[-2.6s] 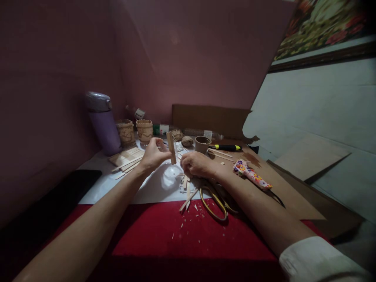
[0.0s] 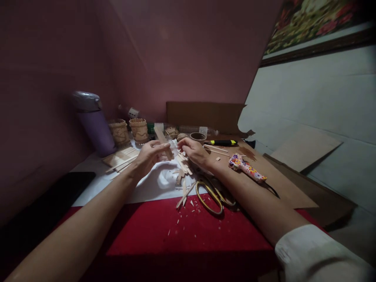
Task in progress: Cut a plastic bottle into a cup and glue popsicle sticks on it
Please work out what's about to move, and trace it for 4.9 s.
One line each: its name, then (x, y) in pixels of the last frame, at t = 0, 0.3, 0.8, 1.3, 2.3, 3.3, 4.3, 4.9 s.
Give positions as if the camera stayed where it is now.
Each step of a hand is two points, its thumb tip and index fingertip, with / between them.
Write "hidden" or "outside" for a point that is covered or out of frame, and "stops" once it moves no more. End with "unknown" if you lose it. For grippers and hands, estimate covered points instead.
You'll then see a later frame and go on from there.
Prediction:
right hand: (182, 148)/(177, 149) (172, 142)/(169, 138) (167, 150)/(169, 136) (169, 148)/(168, 133) (168, 147)/(176, 150) (169, 147)/(175, 149) (171, 150)/(175, 143) (187, 123)/(188, 134)

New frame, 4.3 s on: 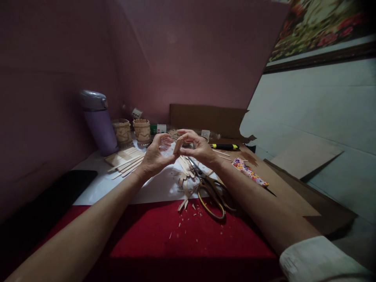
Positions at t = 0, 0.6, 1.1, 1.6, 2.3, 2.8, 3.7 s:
clear plastic cup with popsicle sticks glued on: (172, 147) (168, 147) (155, 139) (154, 139) (156, 138) (157, 139) (147, 132)
wooden popsicle stick: hidden hidden (214, 168) (214, 168) (211, 169) (207, 151) (188, 155)
left hand: (182, 156)/(170, 138) (178, 150)/(167, 138) (165, 135)/(154, 133) (162, 133)/(158, 135) (158, 131)/(157, 131) (159, 132)/(159, 135) (151, 125)/(146, 130)
right hand: (176, 151)/(179, 145) (192, 125)/(193, 136) (251, 91)/(248, 111) (278, 152)/(276, 153) (213, 169)/(210, 173) (212, 161)/(207, 157) (197, 159)/(191, 162)

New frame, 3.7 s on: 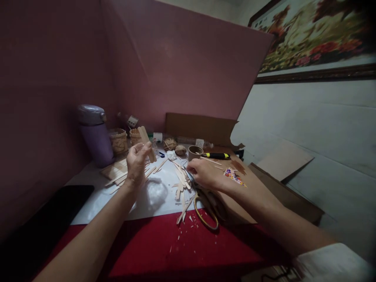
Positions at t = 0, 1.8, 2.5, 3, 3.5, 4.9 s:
clear plastic cup with popsicle sticks glued on: (147, 148) (153, 154) (148, 152) (152, 152) (158, 154) (174, 162)
floral hot glue gun: (234, 176) (234, 176) (234, 176) (235, 180) (255, 164) (201, 174)
wooden popsicle stick: (186, 170) (184, 178) hidden hidden hidden hidden
left hand: (152, 142)/(146, 144) (159, 147)/(153, 149) (153, 146)/(148, 149) (156, 147)/(154, 148) (163, 149)/(161, 152) (177, 158)/(176, 158)
right hand: (194, 172)/(188, 174) (190, 185)/(186, 186) (225, 160)/(222, 166) (234, 187)/(234, 177) (251, 167)/(252, 173) (194, 184)/(212, 201)

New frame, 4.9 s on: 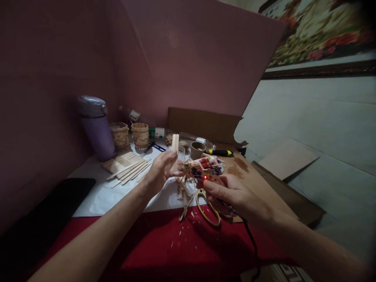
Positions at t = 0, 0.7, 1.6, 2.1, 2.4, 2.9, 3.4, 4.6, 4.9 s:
clear plastic cup with popsicle sticks glued on: (176, 157) (177, 157) (178, 157) (177, 157) (178, 158) (177, 158) (177, 163) (179, 166) (180, 166)

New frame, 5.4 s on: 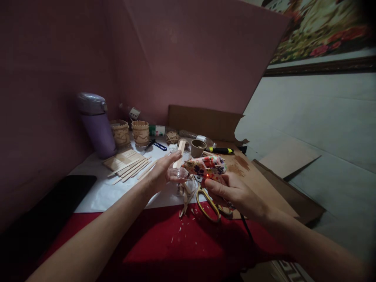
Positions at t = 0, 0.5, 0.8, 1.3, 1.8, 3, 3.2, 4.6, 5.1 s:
floral hot glue gun: (207, 168) (209, 164) (208, 166) (208, 165) (207, 166) (207, 166) (207, 165) (210, 162) (211, 161)
right hand: (202, 181)/(219, 196) (206, 175)/(216, 193) (205, 176)/(215, 194) (204, 176)/(214, 193) (202, 177)/(213, 192) (201, 176)/(213, 190) (201, 175)/(212, 190) (203, 170)/(211, 187) (205, 169)/(213, 185)

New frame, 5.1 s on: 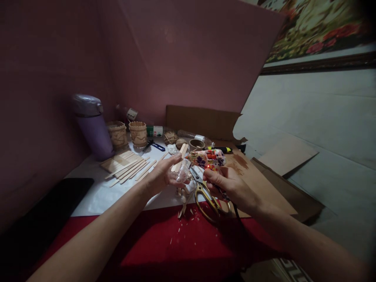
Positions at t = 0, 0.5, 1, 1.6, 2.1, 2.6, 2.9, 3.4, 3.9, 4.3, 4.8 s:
clear plastic cup with popsicle sticks glued on: (182, 166) (181, 166) (182, 166) (182, 166) (181, 164) (166, 151) (154, 144) (158, 145) (158, 146) (163, 147) (163, 148)
floral hot glue gun: (209, 161) (209, 159) (210, 158) (210, 157) (214, 155) (236, 159) (234, 174) (238, 178) stops
wooden popsicle stick: hidden hidden hidden hidden hidden hidden (177, 162) (177, 162) (175, 167) (187, 172) (191, 166)
left hand: (183, 156)/(188, 159) (184, 156)/(189, 156) (183, 156)/(189, 158) (184, 156)/(189, 159) (182, 155)/(187, 156) (160, 141)/(174, 149) (148, 132)/(163, 139) (156, 138)/(158, 135) (157, 137)/(160, 139) (161, 141)/(165, 142) (162, 142)/(166, 142)
right hand: (202, 169)/(211, 185) (203, 168)/(211, 183) (204, 167)/(215, 185) (205, 166)/(212, 183) (208, 163)/(217, 182) (230, 162)/(233, 168) (237, 177)/(233, 173) (184, 163)/(180, 164) (174, 162)/(175, 164) (184, 161)/(185, 162) (191, 164)/(185, 165)

